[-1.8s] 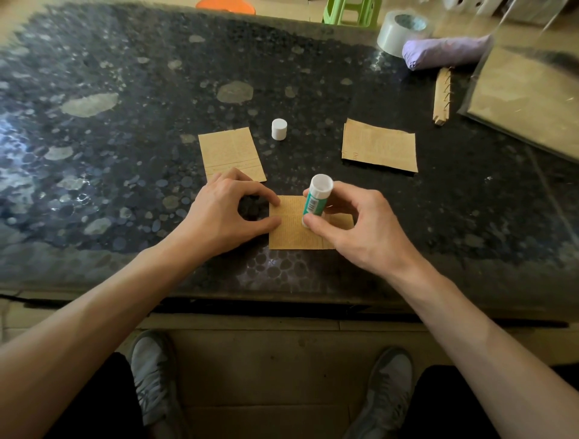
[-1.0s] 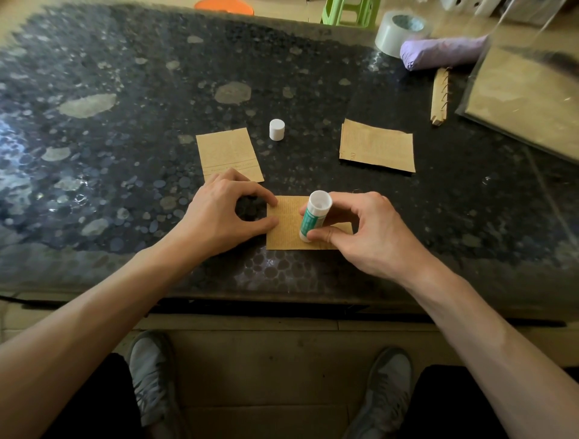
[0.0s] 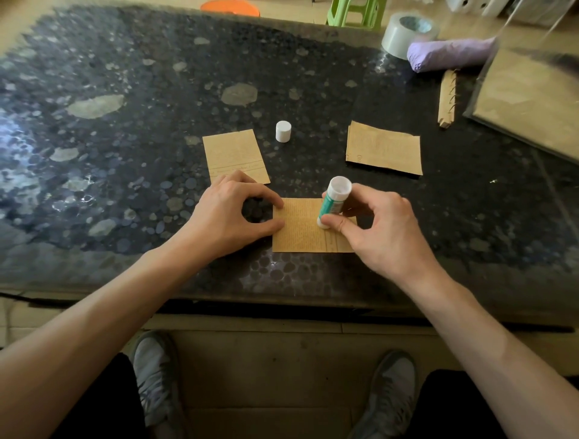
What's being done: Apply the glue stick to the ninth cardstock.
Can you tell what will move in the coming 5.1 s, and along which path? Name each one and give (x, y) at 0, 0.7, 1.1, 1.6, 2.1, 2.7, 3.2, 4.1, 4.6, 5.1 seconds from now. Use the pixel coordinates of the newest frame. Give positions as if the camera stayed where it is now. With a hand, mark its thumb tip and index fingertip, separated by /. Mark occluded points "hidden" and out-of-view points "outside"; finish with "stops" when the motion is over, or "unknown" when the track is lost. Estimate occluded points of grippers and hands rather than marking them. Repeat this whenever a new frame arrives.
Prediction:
green and white glue stick: (332, 203) (333, 211) (334, 220) (334, 228) (349, 200) (344, 206) (342, 214) (351, 220) (350, 200) (351, 204)
right hand: (322, 217)/(327, 196) (326, 226)/(323, 201) (328, 237)/(324, 208) (329, 245)/(321, 220) (340, 215)/(338, 193) (331, 220)/(339, 201) (335, 230)/(336, 202) (343, 235)/(341, 213) (335, 214)/(341, 193) (344, 219)/(338, 199)

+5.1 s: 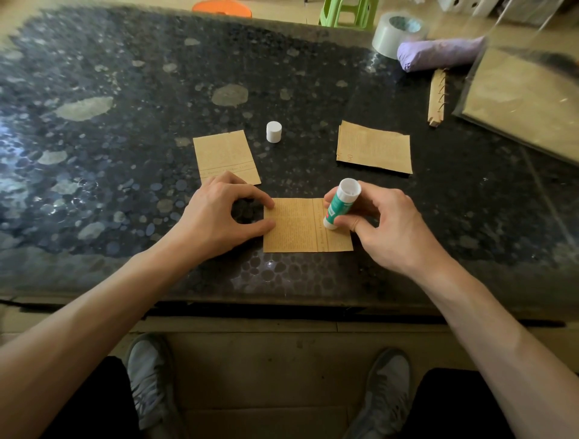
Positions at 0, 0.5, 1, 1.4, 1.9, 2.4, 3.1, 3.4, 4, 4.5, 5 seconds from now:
green and white glue stick: (341, 204) (340, 213) (341, 224) (345, 220) (329, 202) (331, 213) (335, 232) (351, 196) (345, 205) (344, 219) (349, 231)
right hand: (334, 218)/(327, 199) (329, 230)/(331, 206) (340, 239)/(326, 223) (339, 236)/(331, 215) (314, 216)/(328, 199) (323, 228)/(320, 207) (332, 249)/(322, 230) (338, 209)/(349, 192) (336, 222)/(331, 200) (332, 241)/(333, 213) (341, 254)/(337, 230)

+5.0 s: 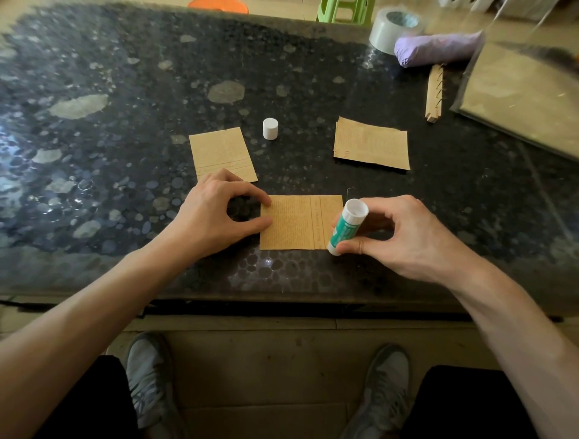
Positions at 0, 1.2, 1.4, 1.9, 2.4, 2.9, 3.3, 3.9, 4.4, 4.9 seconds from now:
green and white glue stick: (346, 227) (348, 203) (350, 208) (351, 215) (352, 225) (360, 195) (353, 198) (355, 207) (359, 219) (336, 211)
right hand: (338, 251)/(334, 226) (337, 220)/(337, 198) (342, 224)/(337, 201) (342, 232)/(336, 209) (344, 244)/(336, 221) (350, 210)/(347, 184) (341, 214)/(350, 193) (347, 224)/(347, 200) (352, 238)/(345, 214) (328, 229)/(323, 203)

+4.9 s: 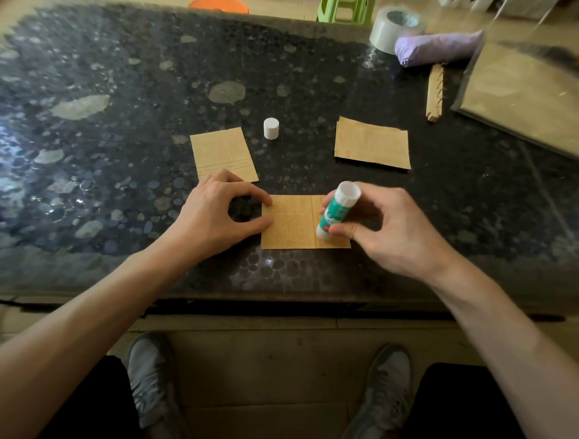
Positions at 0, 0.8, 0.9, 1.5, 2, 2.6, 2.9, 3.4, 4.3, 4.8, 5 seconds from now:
green and white glue stick: (337, 210) (344, 228) (347, 228) (372, 204) (355, 207) (347, 221) (362, 219) (367, 204) (353, 194) (344, 198) (348, 198)
right hand: (329, 228)/(324, 203) (340, 245)/(336, 219) (342, 245)/(340, 220) (358, 223)/(358, 198) (343, 218)/(350, 201) (334, 232)/(340, 221) (347, 229)/(355, 220) (354, 215)/(361, 204) (342, 206)/(350, 189) (331, 213)/(339, 191) (336, 211)/(347, 193)

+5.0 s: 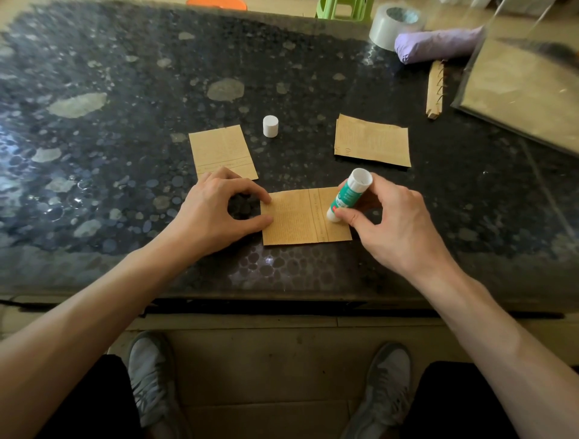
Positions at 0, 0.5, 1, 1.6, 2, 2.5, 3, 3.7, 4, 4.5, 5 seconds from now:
green and white glue stick: (348, 196) (362, 175) (351, 184) (333, 181) (331, 158) (292, 147) (265, 176) (286, 194) (272, 216) (292, 194) (304, 193)
brown cardstock rectangle: (305, 216) (305, 217) (304, 216) (304, 217) (300, 215) (296, 215) (286, 222) (293, 223) stops
left hand: (274, 217)/(271, 197) (273, 217)/(271, 198) (273, 217)/(269, 196) (273, 217)/(270, 198) (273, 217)/(265, 188) (271, 219)/(261, 184) (272, 215)/(259, 187) (274, 215)/(268, 202) stops
right hand: (336, 209)/(347, 190) (347, 181)/(354, 166) (338, 194)/(348, 174) (325, 192)/(333, 169) (320, 171)/(333, 150) (289, 157)/(299, 132) (256, 190)/(272, 164) (281, 209)/(285, 182) (269, 233)/(271, 205) (283, 208)/(296, 187) (292, 209)/(304, 183)

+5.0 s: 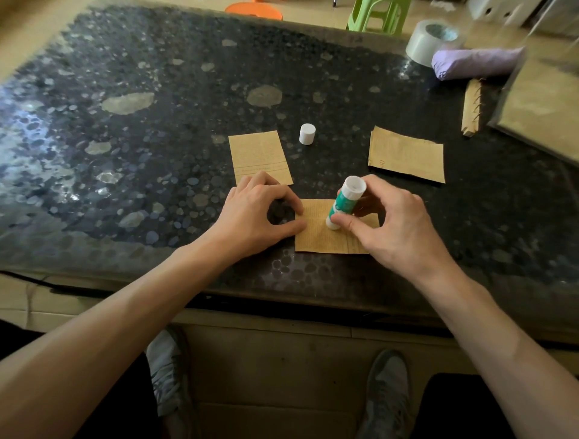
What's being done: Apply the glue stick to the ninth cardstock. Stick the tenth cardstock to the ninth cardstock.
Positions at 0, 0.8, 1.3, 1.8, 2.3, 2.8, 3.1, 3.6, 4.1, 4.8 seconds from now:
green and white glue stick: (345, 203) (363, 161) (336, 143) stops
brown cardstock rectangle: (337, 229) (342, 221) (353, 228) stops
brown cardstock rectangle: (260, 159) (260, 159) (260, 159) (261, 167) (263, 172) (298, 155) (339, 188) (345, 217) (339, 226) (338, 229)
left hand: (308, 221)/(302, 207) (302, 215)/(302, 207) (271, 192)/(269, 159) (272, 188)/(265, 169) (286, 187)/(263, 152) (301, 152)/(307, 148) (314, 153)/(338, 173) (284, 157)/(278, 189) (282, 171)/(291, 170) (306, 223)/(306, 195)
right hand: (329, 216)/(342, 192) (358, 163)/(369, 148) (327, 151)/(338, 137) (359, 153)/(383, 128) (383, 166)/(400, 146) (342, 181)/(352, 164) (362, 182)/(357, 181) (376, 210)/(387, 209) (367, 216)/(375, 217) (365, 218)/(375, 218)

